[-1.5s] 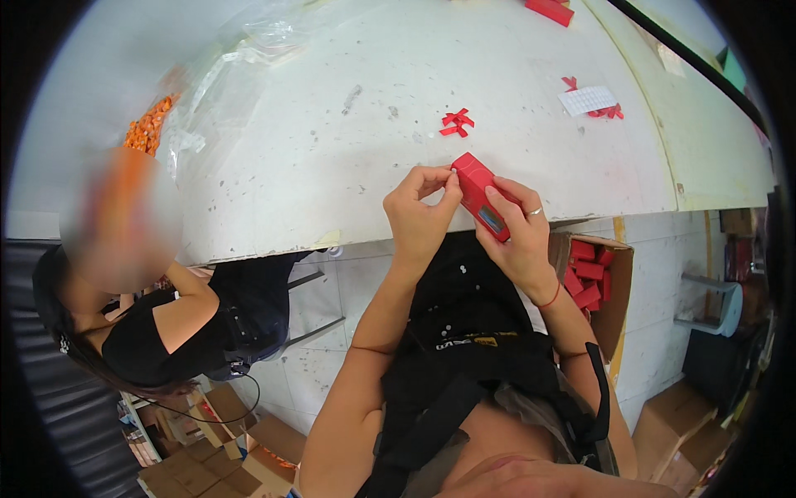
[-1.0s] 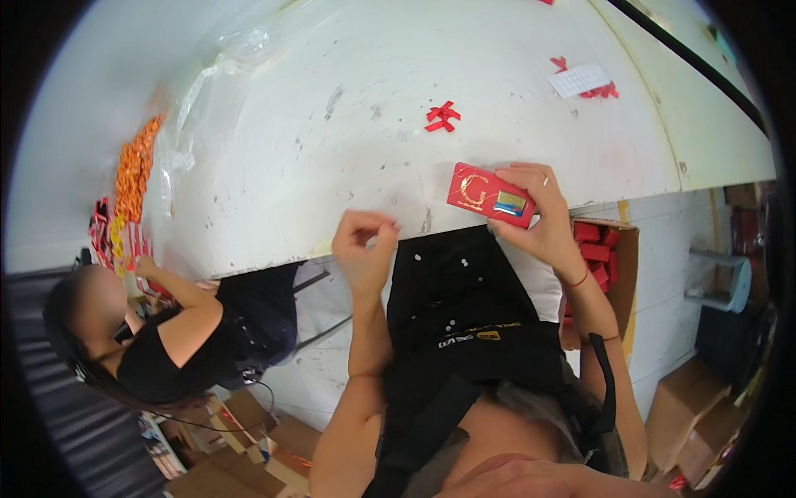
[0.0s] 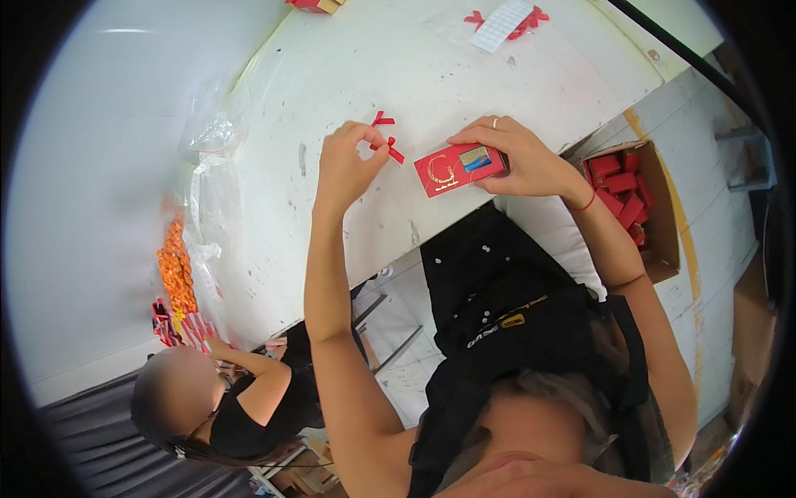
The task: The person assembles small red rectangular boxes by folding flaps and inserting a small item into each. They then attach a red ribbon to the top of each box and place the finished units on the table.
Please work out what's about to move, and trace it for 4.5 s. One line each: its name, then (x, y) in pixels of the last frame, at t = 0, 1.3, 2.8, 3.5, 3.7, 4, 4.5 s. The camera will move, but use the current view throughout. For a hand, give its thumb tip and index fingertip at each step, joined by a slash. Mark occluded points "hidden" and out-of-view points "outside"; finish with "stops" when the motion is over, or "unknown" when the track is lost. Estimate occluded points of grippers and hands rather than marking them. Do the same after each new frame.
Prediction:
red box with window and gold print: hidden hidden (438, 98) (445, 165) stops
red ribbon bow: (391, 149) (425, 166) hidden hidden hidden hidden hidden
left hand: (383, 147)/(380, 148) (419, 160)/(419, 160) (422, 109)/(427, 93) (404, 161)/(398, 162) (407, 158)/(402, 160) (414, 153)/(411, 156) (402, 157)/(403, 157)
right hand: (483, 178)/(456, 143) (486, 181)/(459, 146) (535, 173)/(544, 82) (468, 186)/(450, 161) (467, 183)/(447, 166) stops

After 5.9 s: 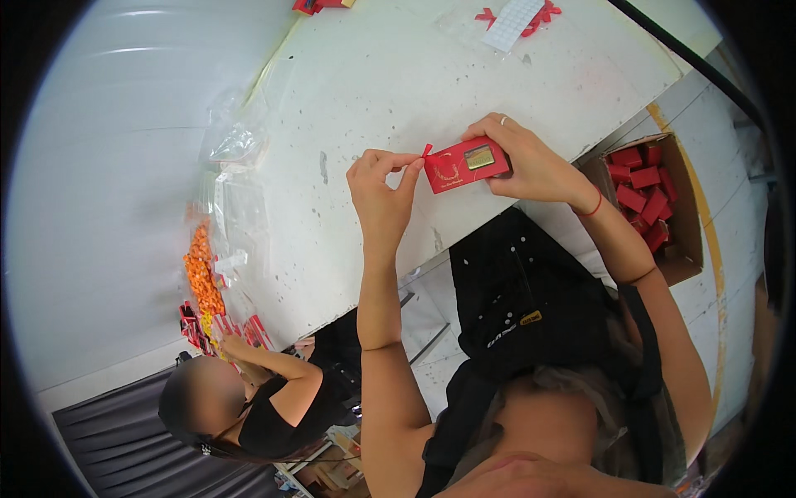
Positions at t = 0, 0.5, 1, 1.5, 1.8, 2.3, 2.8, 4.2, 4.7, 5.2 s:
red box with window and gold print: (466, 163) (473, 160) (661, 194) hidden hidden hidden hidden hidden hidden hidden
red box with window and gold print: outside outside outside outside (341, 3) (439, 150) (455, 192) (466, 194) (469, 188) (471, 185)
red ribbon bow: (427, 157) (440, 155) (631, 176) hidden hidden hidden hidden hidden hidden hidden
left hand: (417, 161)/(415, 161) (433, 174)/(436, 164) (447, 198)/(436, 155) (375, 2)/outside outside (383, 140)/(426, 127) (445, 201)/(441, 173) (429, 185)/(426, 186) (430, 190)/(426, 188) (433, 190)/(433, 190)
right hand: (496, 177)/(471, 141) (493, 178)/(473, 142) (677, 222)/(669, 171) (595, 90)/(598, 60) (581, 87)/(587, 68) (505, 170)/(495, 75) (466, 223)/(453, 127) (476, 213)/(456, 174) (486, 201)/(458, 175) (490, 198)/(459, 175)

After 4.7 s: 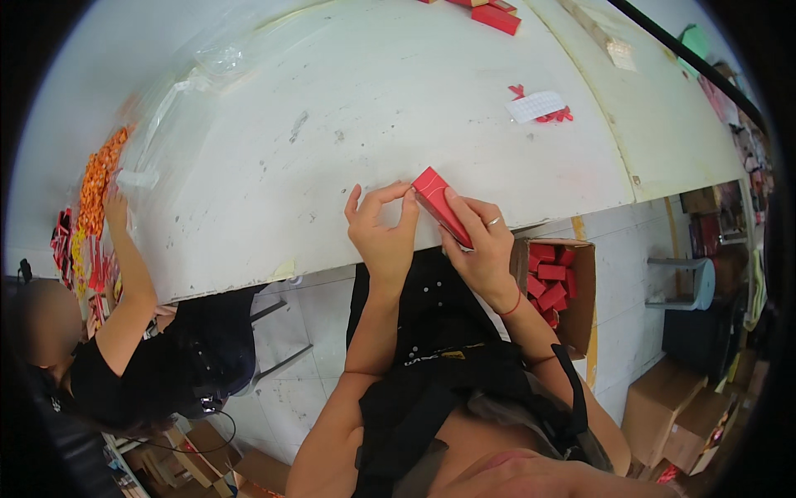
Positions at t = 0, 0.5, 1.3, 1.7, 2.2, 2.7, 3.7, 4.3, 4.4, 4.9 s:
red box with window and gold print: (444, 208) (446, 206) (450, 193) stops
red ribbon bow: hidden hidden hidden hidden hidden hidden (433, 120) (405, 111) (408, 119) (414, 122)
red ribbon bow: hidden hidden hidden hidden hidden hidden (434, 122) (409, 120) (411, 131) (431, 157)
red ribbon bow: hidden hidden hidden hidden hidden hidden (452, 127) (448, 167) stops
clear bag of bows with white sheet: (537, 106) (537, 106) (537, 106) (527, 108) (512, 108) (513, 108) (524, 110) (539, 110) stops
left hand: (410, 193)/(407, 190) (413, 194)/(413, 194) (352, 275)/(349, 273) (350, 244)/(342, 234) (472, 110)/(489, 98) (514, 117)/(499, 105) (427, 119)/(432, 109) (398, 115)/(397, 112) (395, 114)/(395, 114) (403, 115)/(397, 108)
right hand: (449, 227)/(449, 191) (452, 226)/(449, 191) (469, 215)/(471, 168) (553, 100)/(567, 102) (544, 104)/(545, 100) (543, 103)/(544, 100) (561, 90)/(567, 85) (418, 121)/(418, 116) (424, 115)/(422, 115) (425, 112)/(421, 116)

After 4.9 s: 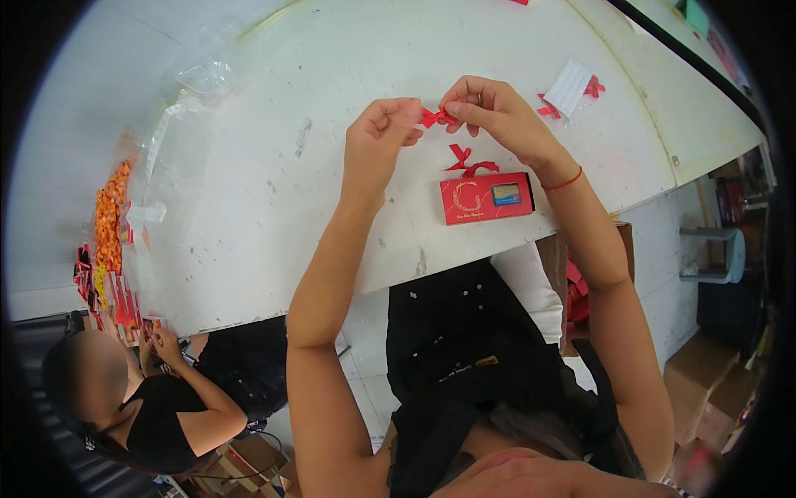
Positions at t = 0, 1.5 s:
red ribbon bow: (435, 118) (439, 192)
left hand: (422, 113)/(412, 104) (444, 179)/(439, 150)
right hand: (446, 106)/(443, 111) (478, 220)/(463, 180)

